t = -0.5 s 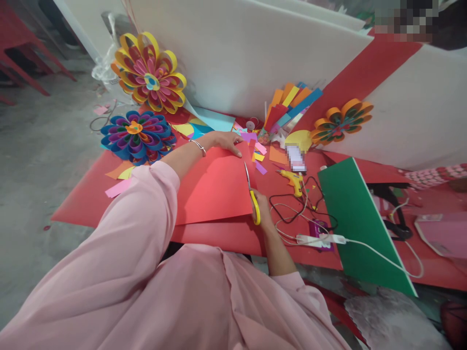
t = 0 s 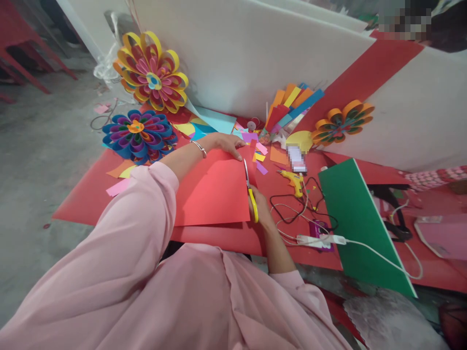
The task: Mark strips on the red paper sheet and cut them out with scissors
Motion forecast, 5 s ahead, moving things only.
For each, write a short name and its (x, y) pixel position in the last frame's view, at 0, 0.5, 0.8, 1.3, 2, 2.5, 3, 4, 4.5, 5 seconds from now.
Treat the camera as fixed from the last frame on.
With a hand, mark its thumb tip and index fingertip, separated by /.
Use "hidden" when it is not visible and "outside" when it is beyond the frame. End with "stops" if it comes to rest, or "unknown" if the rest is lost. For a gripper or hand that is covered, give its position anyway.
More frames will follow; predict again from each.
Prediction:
left hand: (241, 161)/(242, 155) (241, 162)/(244, 155) (241, 162)/(242, 155) (242, 163)/(238, 154) (241, 164)/(236, 152) (240, 164)/(236, 153) (240, 163)/(236, 153) (241, 157)/(231, 150) stops

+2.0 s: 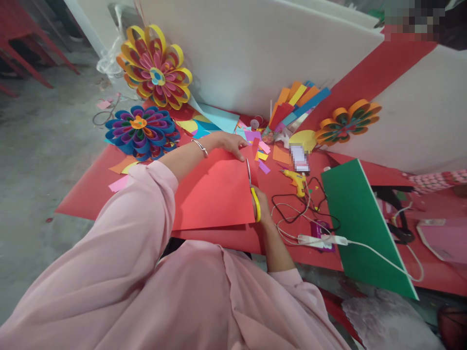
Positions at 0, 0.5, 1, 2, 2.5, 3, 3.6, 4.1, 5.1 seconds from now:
red paper sheet: (215, 190) (214, 190) (214, 190) (213, 190) (212, 195) (212, 195) (213, 195) (213, 195) (211, 200)
left hand: (244, 162)/(239, 150) (243, 162)/(239, 151) (242, 162)/(239, 152) (244, 155)/(234, 148) (243, 159)/(232, 149) (243, 160)/(232, 150) (243, 160)/(233, 152) (243, 159)/(233, 151) (241, 161)/(238, 161)

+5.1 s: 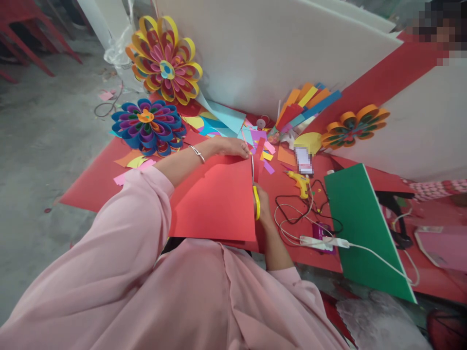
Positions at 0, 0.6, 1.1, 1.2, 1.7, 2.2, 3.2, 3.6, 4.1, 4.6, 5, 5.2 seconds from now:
red paper sheet: (216, 197) (216, 199) (217, 199) (217, 199) (217, 198) (217, 193) (213, 186) (215, 186) (217, 187) (215, 188) (210, 191) (208, 191)
scissors with yellow and red handles: (255, 186) (254, 185) (254, 185) (254, 185) (254, 185) (262, 183) (259, 181) (259, 182) (259, 183) (258, 183) (256, 174) (256, 168)
left hand: (248, 160)/(245, 160) (246, 163)/(242, 162) (248, 162)/(243, 163) (248, 162)/(243, 163) (247, 162)/(244, 162) (247, 160)/(241, 159) (238, 155)/(233, 156) (239, 156)/(235, 157) (239, 156)/(236, 158) (233, 159)/(228, 161) (226, 159)/(227, 160) (225, 158)/(227, 157)
right hand: (245, 190)/(242, 187) (244, 190)/(243, 187) (245, 190)/(243, 188) (245, 190)/(243, 189) (246, 188)/(243, 190) (246, 187)/(251, 180) (245, 186)/(250, 179) (246, 187)/(250, 180) (246, 187)/(250, 180) (248, 185)/(250, 180) (252, 179)/(260, 173) (255, 174)/(261, 166)

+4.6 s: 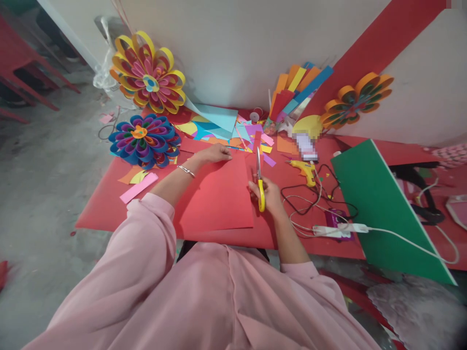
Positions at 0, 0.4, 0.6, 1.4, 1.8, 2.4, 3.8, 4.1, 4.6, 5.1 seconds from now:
red paper sheet: (215, 192) (212, 195) (210, 195) (218, 193) (218, 193) (218, 193) (211, 192) (215, 191) (236, 182) (234, 167)
scissors with yellow and red handles: (260, 179) (256, 170) (256, 163) (249, 158) (247, 161) (246, 161) (256, 171) (264, 170) (291, 157) (286, 158)
left hand: (231, 159)/(226, 161) (224, 160)/(225, 161) (223, 159)/(226, 158) (222, 157)/(224, 157) (222, 158)/(224, 157) (223, 161)/(225, 158) (226, 153)/(228, 151) (230, 160)/(232, 153) (255, 257)/(259, 252) (245, 185)/(248, 183)
right hand: (248, 182)/(252, 177) (253, 175)/(260, 168) (256, 169)/(261, 160) (252, 167)/(255, 157) (249, 167)/(253, 158) (248, 168)/(254, 158) (242, 180)/(248, 170) (249, 179)/(256, 167) (271, 166)/(278, 149) (270, 162)/(280, 154)

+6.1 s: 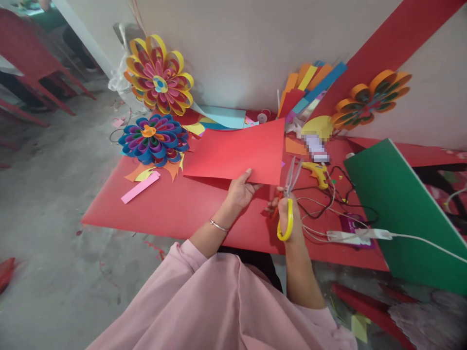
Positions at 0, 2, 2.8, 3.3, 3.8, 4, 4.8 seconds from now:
red paper sheet: (239, 153) (234, 145) (233, 147) (233, 147) (237, 149) stops
scissors with yellow and red handles: (287, 197) (274, 197) (271, 201) (271, 205) (272, 198) (272, 196) (271, 193)
left hand: (251, 168)/(252, 168) (253, 156)/(255, 152) (252, 155)/(254, 153) (253, 157)/(252, 150) (257, 159)/(259, 157) stops
right hand: (280, 196)/(276, 190) (266, 199)/(263, 192) (264, 199)/(259, 196) (266, 205)/(258, 204) (264, 196)/(259, 197) (263, 195)/(259, 196) (262, 192)/(257, 191)

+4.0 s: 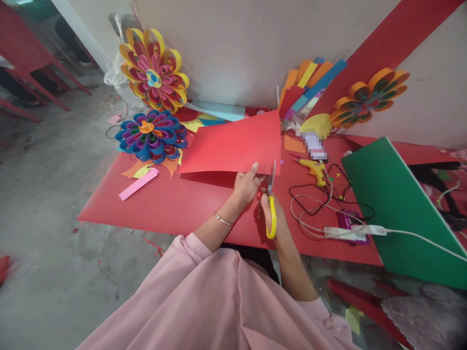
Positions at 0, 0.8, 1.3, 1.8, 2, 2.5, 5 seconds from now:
red paper sheet: (237, 146) (237, 146) (237, 145) (236, 146) (236, 146) (236, 146) (228, 177)
scissors with yellow and red handles: (271, 193) (269, 190) (269, 188) (269, 189) (269, 189) (270, 189) (220, 158)
blue and purple paper flower: (151, 135) (151, 135) (151, 135) (151, 135) (151, 135) (151, 135) (133, 136)
left hand: (257, 155)/(260, 156) (257, 159)/(259, 157) (257, 158)/(259, 161) (256, 157)/(257, 156) (256, 159)/(258, 157) (255, 158)/(256, 156) (127, 141)/(125, 141)
right hand: (262, 192)/(258, 193) (261, 190)/(256, 188) (261, 189)/(256, 187) (262, 189)/(255, 187) (262, 189)/(255, 189) (261, 189)/(254, 189) (172, 143)/(172, 144)

